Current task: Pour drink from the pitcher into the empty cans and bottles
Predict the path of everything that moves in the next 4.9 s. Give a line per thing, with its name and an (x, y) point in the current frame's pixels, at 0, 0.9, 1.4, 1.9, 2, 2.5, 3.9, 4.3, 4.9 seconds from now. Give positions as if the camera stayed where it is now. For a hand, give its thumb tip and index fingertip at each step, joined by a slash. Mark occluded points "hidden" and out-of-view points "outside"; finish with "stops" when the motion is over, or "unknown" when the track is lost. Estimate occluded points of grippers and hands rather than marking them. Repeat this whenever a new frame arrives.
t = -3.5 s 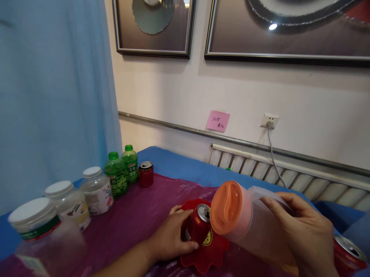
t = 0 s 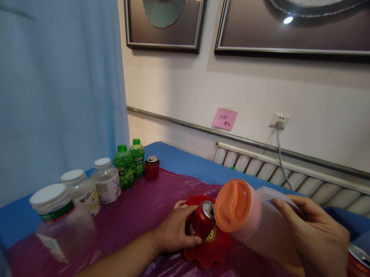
clear pitcher with orange lid: (258, 224) (258, 224) (251, 211) (261, 209) (264, 211) (269, 210) stops
red can with silver top: (203, 221) (203, 220) (202, 215) (203, 211) (203, 211) (204, 212) outside outside outside
left hand: (205, 247)/(208, 213) (204, 248)/(207, 216) (202, 240)/(205, 208) (196, 227)/(200, 201) (196, 225)/(200, 200) (198, 224)/(200, 201) (200, 211)/(202, 196) (200, 211)/(203, 197) (208, 220)/(210, 207)
right hand: (273, 198)/(282, 199) (273, 199)/(281, 199) (276, 188)/(272, 196) (290, 189)/(273, 187) (291, 189)/(274, 187) (314, 209)/(306, 214) outside outside unknown

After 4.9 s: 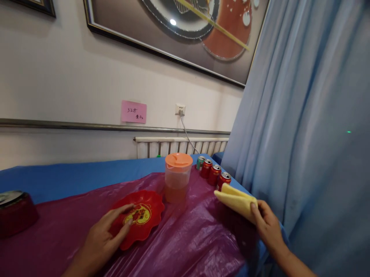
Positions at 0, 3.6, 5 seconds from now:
red can with black rim: (16, 213) (87, 188) (113, 218)
folded yellow cloth: (237, 202) (217, 229) (217, 229)
left hand: (132, 218)/(134, 207) (92, 183)/(78, 171) (119, 210)/(118, 198)
right hand: (251, 203)/(248, 206) outside unknown

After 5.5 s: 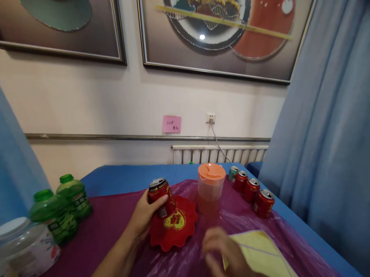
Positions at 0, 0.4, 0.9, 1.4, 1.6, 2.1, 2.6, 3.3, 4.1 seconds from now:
clear pitcher with orange lid: (210, 189) (211, 189) (211, 189) (207, 183) (206, 192) (210, 194) (211, 195) stops
red can with black rim: (162, 199) (157, 199) (165, 205) (167, 207) (166, 210) (171, 215) (171, 216) (172, 218) (173, 219)
left hand: (168, 196)/(162, 189) (167, 201)/(158, 190) (172, 212)/(164, 200) (171, 215)/(162, 199) (172, 218)/(165, 201) (173, 228)/(170, 206) (174, 230)/(172, 206) (177, 233)/(175, 211) (178, 233)/(176, 212)
right hand: (211, 233)/(205, 227) (225, 171)/(221, 173) (215, 170)/(211, 173) (217, 160)/(219, 169) (215, 164)/(219, 175) (211, 170)/(217, 177) (211, 173)/(216, 177) stops

